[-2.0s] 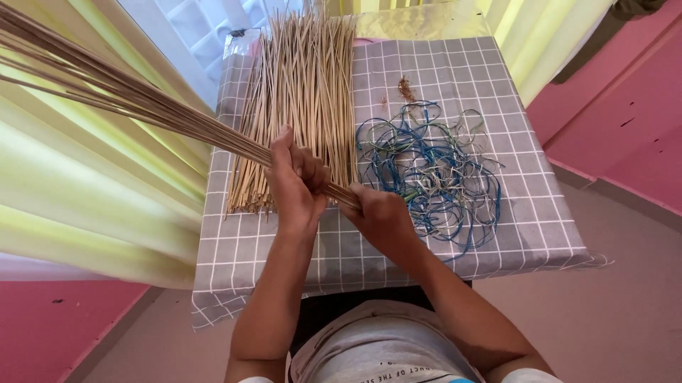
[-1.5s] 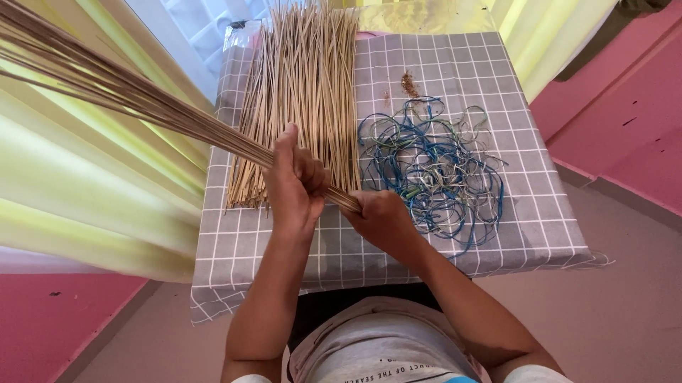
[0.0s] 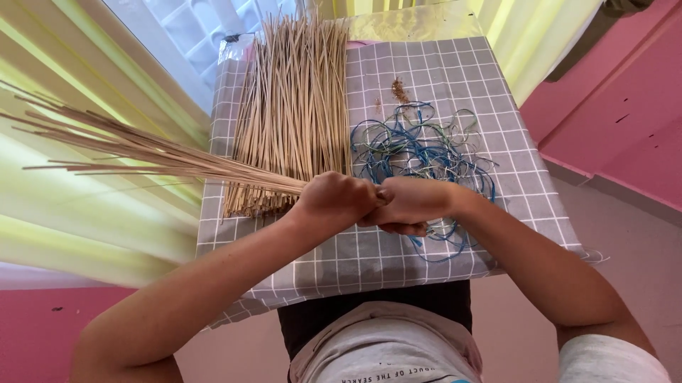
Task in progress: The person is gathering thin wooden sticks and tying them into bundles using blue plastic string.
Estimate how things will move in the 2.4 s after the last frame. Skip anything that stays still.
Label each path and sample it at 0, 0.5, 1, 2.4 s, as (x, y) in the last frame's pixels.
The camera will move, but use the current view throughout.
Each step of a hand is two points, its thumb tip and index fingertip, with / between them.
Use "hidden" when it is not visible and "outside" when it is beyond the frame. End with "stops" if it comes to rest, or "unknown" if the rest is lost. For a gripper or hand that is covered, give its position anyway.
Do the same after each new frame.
bundle of thin wooden sticks: (208, 166) (218, 205) (218, 214) (229, 236)
left hand: (369, 203)/(356, 202) (345, 198)/(334, 208) (345, 202)/(340, 216) (350, 222)/(358, 213)
right hand: (362, 227)/(395, 235) (372, 204)/(367, 169) (426, 147)/(383, 129) (411, 178)/(417, 180)

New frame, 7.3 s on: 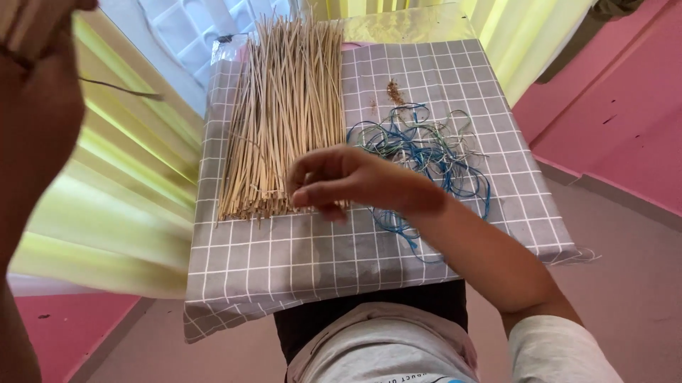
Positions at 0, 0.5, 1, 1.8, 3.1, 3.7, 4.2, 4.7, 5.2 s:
bundle of thin wooden sticks: (30, 23) hidden hidden (273, 192) (210, 224) (210, 224) (209, 224) (209, 227) (198, 221)
piece of pale plastic string: (202, 115) (284, 99) (478, 4) hidden (360, 165) (361, 172) (361, 177) (363, 179) (358, 175)
right hand: (308, 205)/(305, 209) (513, 146)/(502, 168) (509, 2)/(509, 17) (356, 208)/(334, 207) (378, 156)/(369, 151) (378, 165)/(362, 164) (376, 169)/(362, 168) (369, 172)/(362, 170) (380, 189)/(370, 181)

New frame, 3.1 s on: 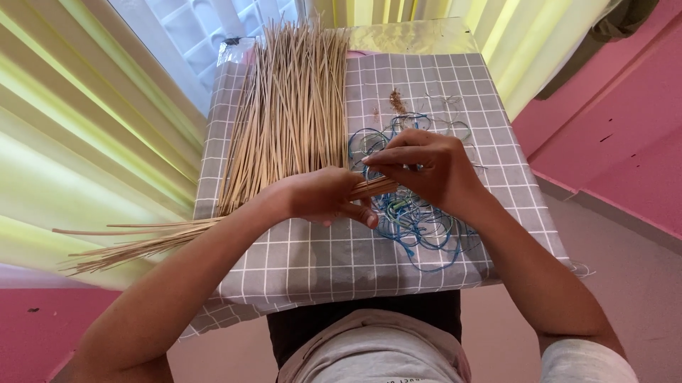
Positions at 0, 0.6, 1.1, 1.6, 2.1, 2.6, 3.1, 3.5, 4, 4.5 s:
bundle of thin wooden sticks: (208, 226) (207, 225) (207, 225) (207, 228) (195, 222) (206, 227) (218, 239) (209, 228) (220, 238) (213, 242)
piece of pale plastic string: (360, 173) (361, 180) (361, 186) (363, 187) (358, 184) (357, 196) (367, 203) (362, 191) (370, 202) (363, 190)
left hand: (378, 222)/(365, 215) (381, 219)/(357, 221) (383, 222)/(359, 228) (379, 211)/(365, 227) (352, 184)/(339, 198) (358, 201)/(346, 204) (370, 224)/(355, 228) (353, 200)/(341, 209) (365, 216)/(351, 228) (361, 209)/(353, 227)
right hand: (379, 166)/(370, 161) (379, 175)/(363, 173) (376, 179)/(363, 177) (369, 181)/(362, 178) (379, 198)/(370, 190) (374, 210)/(370, 207) (372, 188)/(368, 185) (372, 205)/(368, 199) (377, 186)/(374, 188) (373, 203)/(366, 202)

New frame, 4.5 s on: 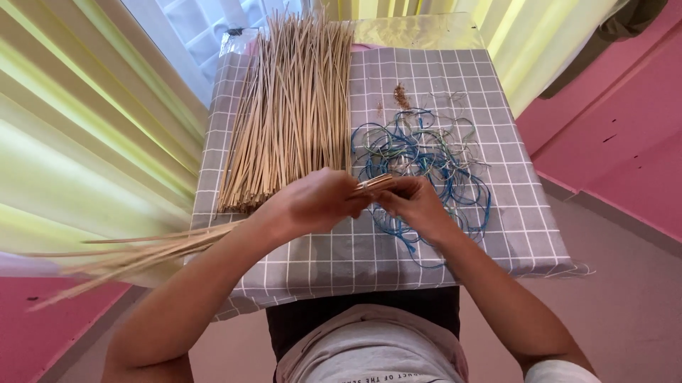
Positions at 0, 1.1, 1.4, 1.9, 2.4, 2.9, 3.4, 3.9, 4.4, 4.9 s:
bundle of thin wooden sticks: (213, 235) (207, 229) (222, 237) (207, 232) (230, 227) (227, 182) (228, 167) (209, 175) (232, 181) (211, 174)
piece of pale plastic string: (364, 186) (357, 186) (371, 210) (352, 188) (369, 190) (375, 141) (362, 126) (334, 104) (373, 141) (323, 109)
left hand: (363, 205)/(354, 223) (349, 201)/(338, 210) (365, 219)/(354, 231) (345, 201)/(337, 210) (365, 201)/(357, 215) (367, 153)/(360, 165) (355, 139)/(351, 153) (330, 115)/(326, 136) (367, 152)/(365, 163) (314, 128)/(317, 142)
right hand: (375, 199)/(368, 198) (371, 211)/(367, 205) (381, 196)/(378, 198) (369, 215)/(362, 210) (371, 173)/(368, 172) (386, 142)/(382, 142) (369, 119)/(362, 116) (355, 125)/(354, 126) (379, 126)/(374, 121) (343, 125)/(341, 126)

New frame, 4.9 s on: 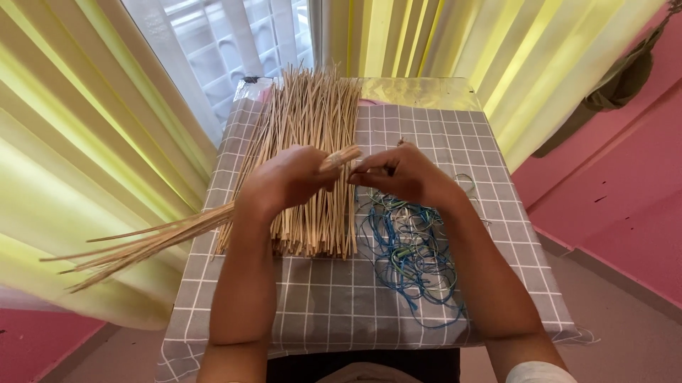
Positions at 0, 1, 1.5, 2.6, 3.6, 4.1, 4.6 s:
bundle of thin wooden sticks: (218, 216) (243, 220) (218, 220) (224, 230) (231, 231) (240, 223) (236, 231)
piece of pale plastic string: (336, 161) (375, 189) (338, 156) (357, 169) (368, 179) (371, 178) (372, 183)
left hand: (324, 177)/(326, 190) (364, 205)/(364, 217) (331, 166)/(331, 181) (348, 179)/(347, 191) (362, 189)/(356, 204) (362, 191)/(361, 205) (361, 194)/(360, 209)
right hand: (354, 177)/(352, 178) (380, 178)/(380, 175) (364, 177)/(361, 176) (375, 167)/(372, 167) (386, 171)/(383, 172) (383, 174)/(378, 170) (394, 174)/(387, 172)

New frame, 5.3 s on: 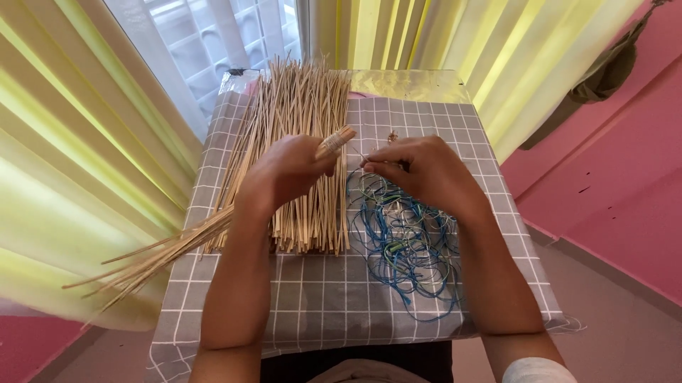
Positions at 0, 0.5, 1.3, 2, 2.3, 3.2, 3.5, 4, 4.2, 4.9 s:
bundle of thin wooden sticks: (218, 222) (233, 231) (225, 227) (227, 231) (226, 230) (229, 239) (230, 240) (213, 252) (217, 239) (233, 245)
piece of pale plastic string: (335, 143) (378, 182) (347, 146) (371, 190) (386, 201) (351, 149) (344, 151) (347, 173) (356, 186) (366, 173)
left hand: (329, 161)/(328, 179) (364, 197)/(363, 211) (336, 158)/(333, 178) (373, 195)/(366, 207) (376, 210)/(372, 219) (355, 157)/(344, 179) (351, 160)/(335, 169) (346, 188)/(340, 198) (350, 196)/(349, 208) (367, 186)/(357, 183)
right hand: (371, 164)/(362, 161) (390, 155)/(381, 153) (393, 173)/(375, 147) (410, 171)/(367, 188) (385, 177)/(376, 178) (374, 138)/(369, 139) (368, 157)/(368, 152) (363, 185)/(351, 183) (356, 186)/(351, 184) (367, 163)/(364, 159)

